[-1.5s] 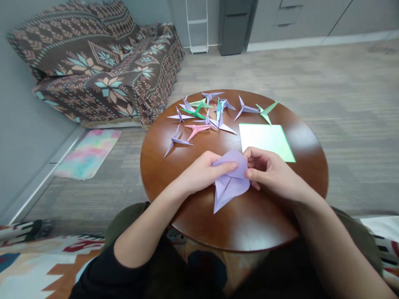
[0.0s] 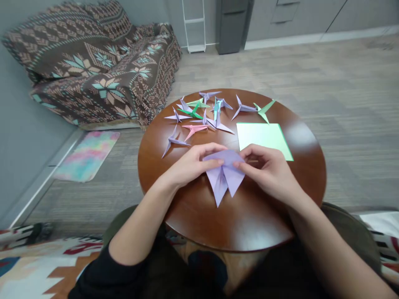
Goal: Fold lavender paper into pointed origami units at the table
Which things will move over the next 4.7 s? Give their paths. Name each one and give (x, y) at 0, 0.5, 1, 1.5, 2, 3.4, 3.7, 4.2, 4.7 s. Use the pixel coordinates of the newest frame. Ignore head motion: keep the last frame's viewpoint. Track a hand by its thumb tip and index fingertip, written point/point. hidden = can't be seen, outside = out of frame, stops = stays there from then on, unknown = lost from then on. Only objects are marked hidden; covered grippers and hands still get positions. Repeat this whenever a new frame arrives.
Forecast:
partly folded lavender origami paper: (224, 173) (231, 167) (233, 168) (232, 170) (228, 171) (229, 181) (225, 182) (227, 177) (228, 172)
left hand: (228, 163)/(230, 154) (243, 160)/(244, 153) (236, 158)/(243, 155) (232, 170)/(242, 159) (234, 169)/(235, 151) (234, 175)/(227, 177) (238, 169)/(230, 171) (230, 163)/(226, 161) (231, 155)/(231, 151)
right hand: (233, 164)/(240, 166) (246, 159)/(253, 165) (238, 160)/(241, 162) (241, 159)/(248, 169) (241, 159)/(244, 161) (232, 168)/(239, 166) (233, 165)/(240, 171) (233, 165)/(242, 170) (236, 156)/(240, 162)

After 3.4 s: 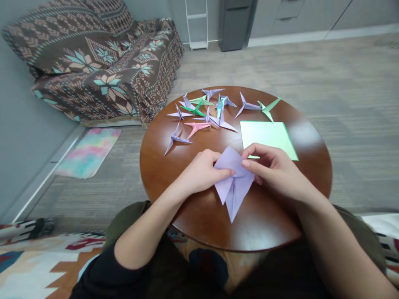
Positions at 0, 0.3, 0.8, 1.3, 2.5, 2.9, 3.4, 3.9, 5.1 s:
partly folded lavender origami paper: (233, 180) (229, 181) (231, 176) (233, 171) (213, 148) (214, 152) (215, 163) (227, 162) (228, 163)
left hand: (238, 174)/(231, 176) (243, 168)/(234, 170) (235, 161)/(231, 159) (236, 153)/(236, 149) (228, 146)/(226, 146) (227, 149)/(222, 148) (218, 143)/(216, 152) (222, 139)/(217, 156) (223, 136)/(212, 156)
right hand: (237, 166)/(244, 165) (238, 164)/(244, 169) (238, 164)/(246, 169) (241, 154)/(245, 160) (229, 140)/(227, 138) (219, 153)/(224, 144) (215, 158)/(226, 155) (221, 146)/(226, 155) (222, 147)/(237, 160)

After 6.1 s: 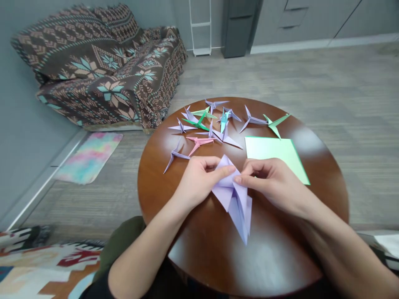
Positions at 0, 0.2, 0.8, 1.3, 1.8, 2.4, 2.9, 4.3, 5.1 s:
partly folded lavender origami paper: (234, 194) (234, 194) (234, 193) (236, 191) (238, 192) (230, 195) (231, 195) (229, 187) (226, 200)
left hand: (239, 169)/(231, 178) (239, 170)/(231, 176) (242, 169)/(234, 175) (241, 173)/(238, 178) (243, 173)/(238, 181) (242, 169)/(233, 175) (244, 173)/(238, 177) (240, 171)/(232, 173) (240, 171)/(234, 170)
right hand: (230, 179)/(244, 190) (230, 178)/(244, 189) (231, 180)/(243, 184) (234, 179)/(245, 182) (233, 179)/(246, 182) (229, 180)/(235, 185) (228, 182)/(242, 188) (233, 174)/(242, 180) (227, 190)/(241, 194)

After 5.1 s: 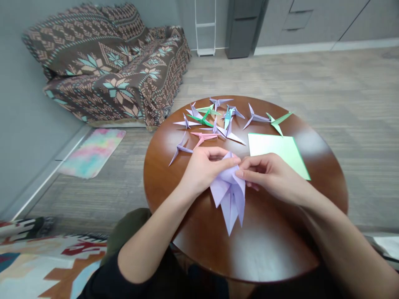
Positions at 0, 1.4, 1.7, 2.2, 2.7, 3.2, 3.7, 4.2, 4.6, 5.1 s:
left hand: (244, 162)/(238, 162) (241, 162)/(236, 165) (244, 162)/(239, 165) (239, 159)/(237, 159) (243, 160)/(237, 161) (242, 161)/(237, 163) (245, 164)/(237, 168) (231, 149)/(229, 152) (248, 167)/(235, 172) (239, 159)/(234, 162)

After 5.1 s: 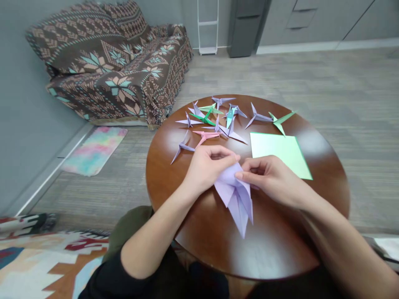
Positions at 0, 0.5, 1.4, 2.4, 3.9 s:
partly folded lavender origami paper: (235, 193) (237, 190) (233, 194) (236, 185) (251, 199)
left hand: (242, 158)/(237, 160) (246, 162)/(239, 165) (232, 144)/(228, 151) (246, 166)/(240, 166) (246, 171)/(239, 165)
right hand: (231, 178)/(244, 186) (233, 173)/(247, 184) (230, 176)/(244, 187) (235, 168)/(242, 175) (239, 179)/(243, 181)

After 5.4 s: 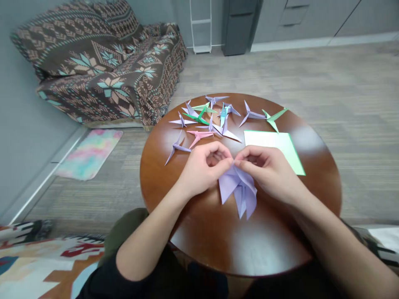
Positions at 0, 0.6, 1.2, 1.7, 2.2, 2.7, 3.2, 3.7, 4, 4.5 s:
partly folded lavender origami paper: (239, 187) (242, 186) (228, 181) (227, 174) (234, 173) (229, 178) (236, 177) (238, 181) (239, 179) (234, 169)
left hand: (236, 164)/(231, 162) (221, 153)/(218, 155) (223, 153)/(219, 156) (222, 151)/(220, 157) (203, 124)/(223, 141) (241, 163)/(241, 167) (246, 161)/(250, 173) (247, 161)/(252, 176) (247, 164)/(241, 176) (236, 154)/(235, 166)
right hand: (234, 165)/(235, 167) (237, 166)/(236, 170) (239, 168)/(237, 171) (235, 162)/(235, 162) (238, 156)/(236, 155) (236, 156)/(246, 142) (241, 148)/(249, 147) (242, 147)/(251, 146) (242, 146)/(250, 146) (248, 145)/(246, 146)

